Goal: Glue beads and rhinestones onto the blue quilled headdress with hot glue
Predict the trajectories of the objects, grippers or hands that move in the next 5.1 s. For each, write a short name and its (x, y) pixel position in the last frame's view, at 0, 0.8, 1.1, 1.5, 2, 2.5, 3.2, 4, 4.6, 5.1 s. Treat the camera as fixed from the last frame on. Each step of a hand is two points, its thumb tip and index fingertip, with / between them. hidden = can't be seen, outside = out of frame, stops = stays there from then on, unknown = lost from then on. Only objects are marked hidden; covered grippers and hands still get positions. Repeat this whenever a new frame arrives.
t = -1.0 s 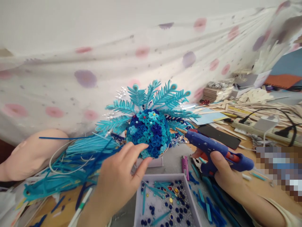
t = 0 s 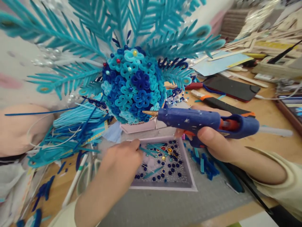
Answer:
blue hot glue gun: (218, 116) (208, 127) (211, 118) (50, 49) (56, 78) (65, 67) (53, 67) hidden hidden hidden
yellow bead: hidden (108, 133) (14, 87) (11, 93) hidden hidden hidden (74, 95) (101, 89) (102, 87)
left hand: (129, 154)/(134, 163) (99, 133)/(105, 137) (1, 87)/(19, 91) (6, 96)/(17, 98) (13, 99)/(24, 98) (15, 103)/(17, 104) (13, 104)/(19, 103) (70, 97)/(78, 101) (96, 89)/(104, 91) (95, 88)/(103, 91)

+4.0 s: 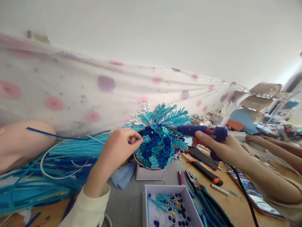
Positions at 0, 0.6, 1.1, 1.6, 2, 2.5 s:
blue hot glue gun: (203, 132) (223, 148) (226, 150) stops
yellow bead: (142, 140) (148, 139) stops
left hand: (141, 140)/(141, 143) (147, 139)/(148, 140) (145, 138)/(146, 140) (147, 137)/(146, 139) stops
right hand: (193, 131)/(196, 143) (214, 146)/(206, 157) (219, 145)/(208, 157) (219, 147)/(208, 159) stops

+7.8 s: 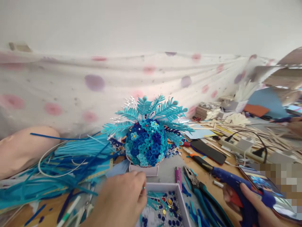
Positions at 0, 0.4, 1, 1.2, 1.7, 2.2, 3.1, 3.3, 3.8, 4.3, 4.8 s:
blue hot glue gun: (242, 187) (196, 154) (184, 149) (184, 148) (179, 149) (204, 148) (218, 150) (218, 150) (218, 150) (218, 150) (215, 152)
pale blue pearl bead: (144, 187) (140, 159) (136, 156) (136, 156) (137, 157) (147, 151) (158, 139) stops
left hand: (133, 189)/(140, 192) (137, 161)/(135, 164) (134, 158)/(131, 158) (134, 157)/(132, 159) (134, 159)/(132, 160) (146, 152)/(144, 155) (159, 139)/(157, 140) (160, 138)/(158, 140) (159, 138)/(155, 140) (160, 136)/(153, 137) (149, 127)/(144, 130)
right hand: (234, 180)/(231, 195) (187, 153)/(190, 166) (174, 147)/(184, 160) (175, 146)/(186, 161) (171, 148)/(181, 162) (202, 140)/(193, 159) (219, 144)/(202, 156) (219, 144)/(202, 156) (220, 144)/(203, 156) (219, 144)/(203, 156) (215, 145)/(200, 156)

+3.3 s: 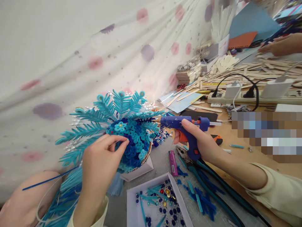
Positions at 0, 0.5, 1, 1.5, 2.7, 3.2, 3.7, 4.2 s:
blue hot glue gun: (185, 124) (185, 125) (185, 125) (184, 127) (168, 152) (166, 154) (165, 158) (165, 160)
left hand: (127, 140)/(127, 141) (125, 140)/(125, 142) (125, 137)/(120, 142) (86, 146)/(95, 146) (95, 198)/(95, 210) (107, 201)/(107, 196) (105, 208)/(104, 225) (134, 219)/(149, 210)
right hand: (180, 119)/(175, 137) (180, 119)/(175, 137) (181, 119)/(176, 136) (178, 122)/(174, 138) (163, 150)/(170, 165) (162, 154)/(169, 166) (162, 158)/(167, 175) (162, 161)/(166, 177)

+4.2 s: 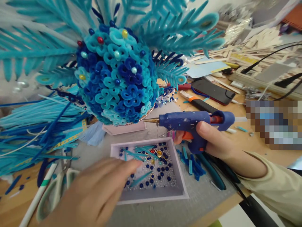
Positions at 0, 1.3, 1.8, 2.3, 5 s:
blue hot glue gun: (196, 122) (201, 130) (201, 136) (189, 135) (222, 69)
left hand: (121, 176)/(141, 169) (133, 158)/(136, 161) (139, 159)/(142, 161) unknown
right hand: (199, 123)/(179, 143) (198, 134)/(180, 147) (200, 141)/(174, 144) (189, 136)/(175, 150) (228, 44)/(193, 99)

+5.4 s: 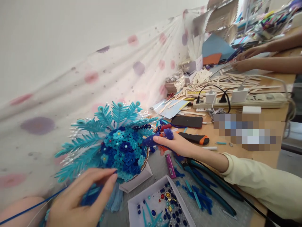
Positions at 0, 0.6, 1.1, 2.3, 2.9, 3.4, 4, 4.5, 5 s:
blue hot glue gun: (159, 139) (166, 136) (174, 124) (180, 122) (178, 122) (177, 123) (169, 140) (162, 148) (163, 151)
dark blue bead: hidden (133, 143) (138, 142) (139, 143) (139, 143) (141, 140) hidden hidden hidden
right hand: (151, 136)/(162, 150) (159, 134)/(168, 148) (170, 120)/(168, 132) (176, 116)/(171, 129) (175, 115)/(171, 133) (172, 118)/(170, 133) (162, 136)/(164, 145) (158, 147)/(162, 159) (158, 150)/(162, 163)

